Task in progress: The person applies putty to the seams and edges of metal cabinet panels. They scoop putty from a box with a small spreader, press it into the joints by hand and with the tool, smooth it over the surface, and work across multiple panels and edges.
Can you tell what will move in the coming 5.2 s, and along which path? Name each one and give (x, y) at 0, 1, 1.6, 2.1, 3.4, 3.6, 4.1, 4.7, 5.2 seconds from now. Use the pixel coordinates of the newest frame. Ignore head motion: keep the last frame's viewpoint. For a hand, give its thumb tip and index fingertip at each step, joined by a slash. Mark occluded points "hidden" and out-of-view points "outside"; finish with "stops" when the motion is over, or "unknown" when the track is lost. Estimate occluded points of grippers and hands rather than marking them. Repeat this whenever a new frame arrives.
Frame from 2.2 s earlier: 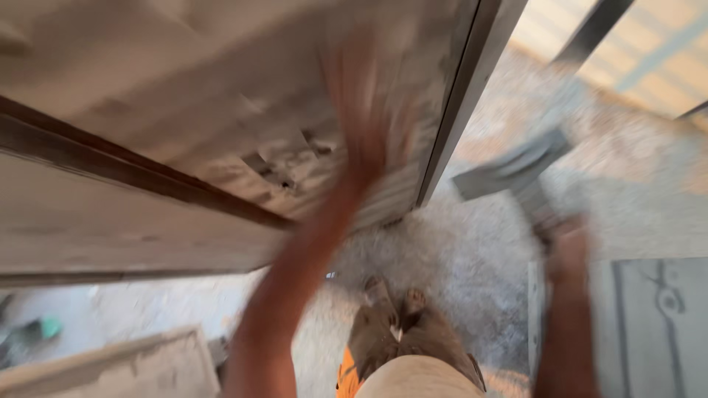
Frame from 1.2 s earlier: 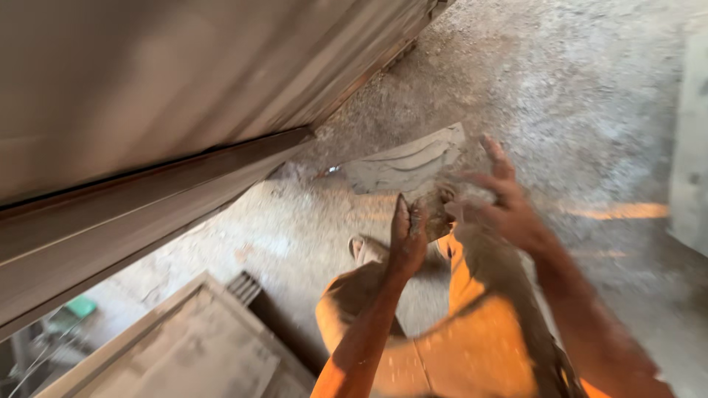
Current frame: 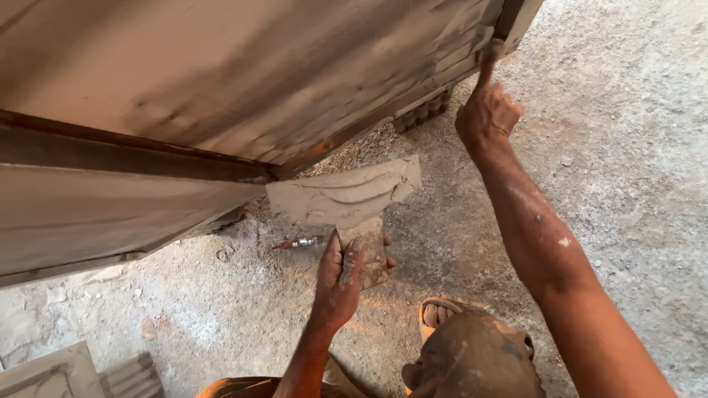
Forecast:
wide T-shaped putty spreader: (350, 201) (215, 275) outside outside outside outside (249, 279) (454, 190) (489, 57)
left hand: (358, 241)/(371, 226) (240, 315)/(253, 288) (12, 373)/(13, 354) (29, 372)/(28, 352) outside outside (223, 309)/(243, 308) (428, 221)/(423, 222) (340, 135)/(334, 68)
right hand: (476, 105)/(505, 50) (326, 211)/(278, 210) (214, 275)/(170, 241) (218, 243)/(178, 228) (210, 250)/(207, 228) (198, 255)/(199, 237) (292, 257)/(272, 221) (455, 232)/(484, 181) (463, 109)/(491, 61)

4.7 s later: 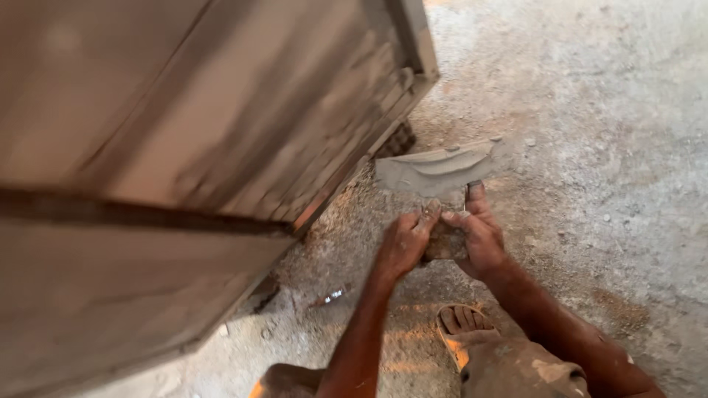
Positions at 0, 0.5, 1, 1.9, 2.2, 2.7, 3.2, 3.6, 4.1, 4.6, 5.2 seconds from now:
wide T-shaped putty spreader: (438, 182) (428, 85) (428, 84) (425, 84) (422, 54) (381, 71) (445, 34) (451, 63) (445, 94) (457, 87) (452, 90)
left hand: (429, 218)/(428, 224) (335, 176)/(313, 127) (357, 161)/(326, 111) (384, 190)/(353, 145) (360, 193)/(322, 153) (317, 174)/(289, 147) (347, 169)/(325, 142) (345, 192)/(327, 174) (353, 213)/(336, 196) (378, 196)/(356, 173) (358, 228)/(338, 207)
right hand: (451, 213)/(458, 165) (427, 128)/(431, 87) (417, 120)/(426, 76) (421, 124)/(430, 90) (398, 96)/(428, 56) (381, 94)/(394, 50) (450, 48)/(423, 47) (440, 89)/(425, 80) (431, 116)/(416, 100) (452, 105)/(434, 95) (454, 113)/(438, 107)

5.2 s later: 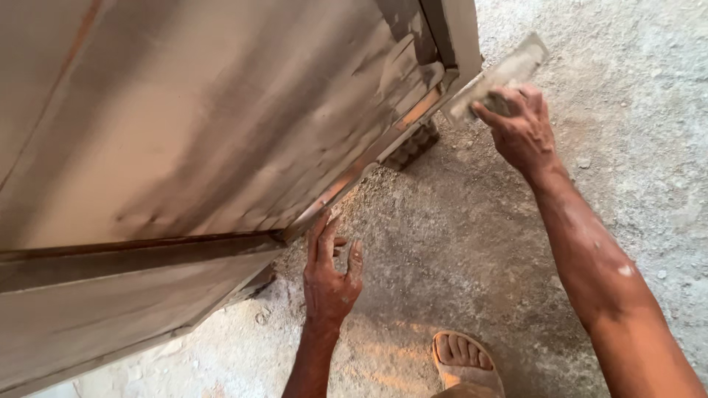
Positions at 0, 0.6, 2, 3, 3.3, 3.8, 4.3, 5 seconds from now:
wide T-shaped putty spreader: (496, 80) (500, 102) (538, 39) (434, 164) (435, 135) (403, 124) (419, 133) (380, 150)
left hand: (358, 245)/(337, 218) (393, 199)/(365, 157) (361, 228)/(349, 193) (342, 196)/(328, 157) (346, 201)/(334, 165) (339, 212)/(327, 175) (344, 218)/(331, 181) (329, 231)/(317, 193)
right hand: (494, 108)/(475, 100) (495, 102)/(491, 86) (562, 44)/(553, 45) (455, 175)/(453, 149) (451, 130)/(449, 130) (416, 121)/(407, 122) (425, 142)/(422, 138) (391, 150)/(379, 150)

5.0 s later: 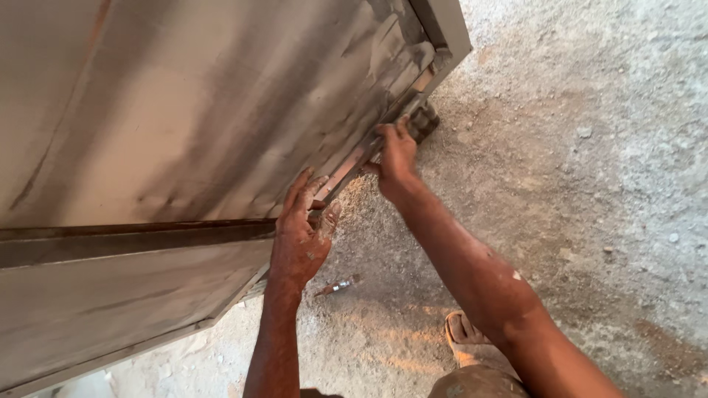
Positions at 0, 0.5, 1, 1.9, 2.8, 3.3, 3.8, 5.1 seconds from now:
wide T-shaped putty spreader: (385, 135) (410, 135) (385, 168) (366, 187) (381, 184) (376, 189) (356, 200) (374, 221)
left hand: (338, 210)/(325, 175) (341, 215)/(328, 180) (338, 215)/(323, 181) (335, 216)/(318, 185) (337, 213)/(320, 182) (329, 228)/(310, 195) (296, 270)/(285, 235) (250, 341)/(248, 318)
right hand: (395, 134)/(384, 136) (409, 146)/(409, 132) (393, 164)/(391, 156) (375, 190)/(376, 169) (368, 183)/(369, 168) (375, 203)/(379, 169) (364, 213)/(355, 184) (397, 253)/(364, 235)

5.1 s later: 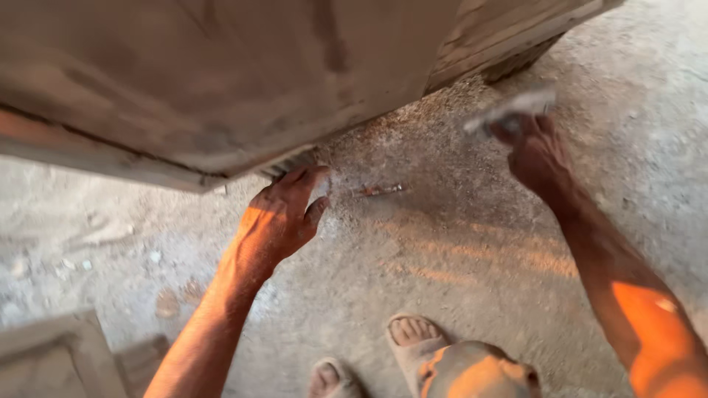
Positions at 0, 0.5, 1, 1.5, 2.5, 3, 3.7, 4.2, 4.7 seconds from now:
wide T-shaped putty spreader: (510, 113) (488, 63) (498, 69) (489, 107) (341, 214) (219, 237) (234, 203) (224, 172) (246, 194)
left hand: (329, 202)/(328, 175) (375, 218)/(370, 189) (371, 218)/(366, 189) (378, 216)/(379, 185) (94, 167)/(66, 179) (99, 127)/(95, 139) (101, 130)/(92, 136) (126, 150)/(116, 156) (125, 149)/(111, 157)
right hand: (518, 150)/(483, 127) (488, 108)/(467, 94) (490, 111)/(473, 98) (479, 132)/(461, 111) (390, 236)/(344, 209) (247, 252)/(225, 241) (199, 216)/(236, 190) (198, 204)/(226, 179) (221, 222)/(236, 196)

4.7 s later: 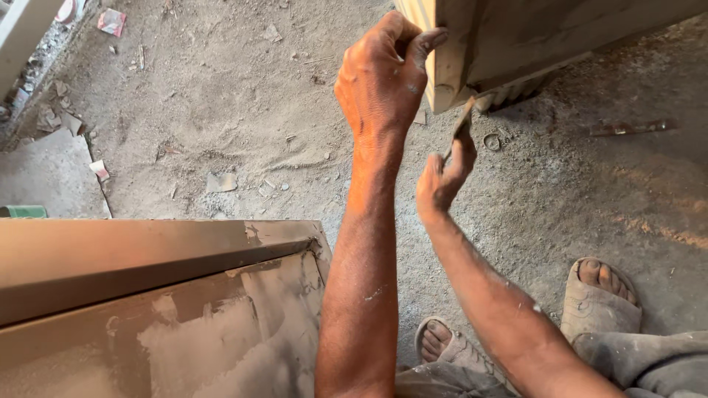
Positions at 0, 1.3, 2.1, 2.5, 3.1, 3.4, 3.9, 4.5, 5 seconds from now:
wide T-shaped putty spreader: (461, 124) (444, 117) (526, 121) (529, 100) (505, 102) (543, 105) (509, 119) (466, 116) (465, 127)
left hand: (440, 32)/(415, 45) (425, 38)/(404, 48) outside outside outside outside outside outside (452, 28)/(447, 6)
right hand: (427, 155)/(447, 126) (409, 143)/(424, 121) (552, 121)/(536, 114) (575, 100)/(560, 96) (518, 98)/(510, 95) (533, 109)/(525, 106) (540, 115)/(524, 103) (485, 100)/(482, 93) (485, 127)/(477, 118)

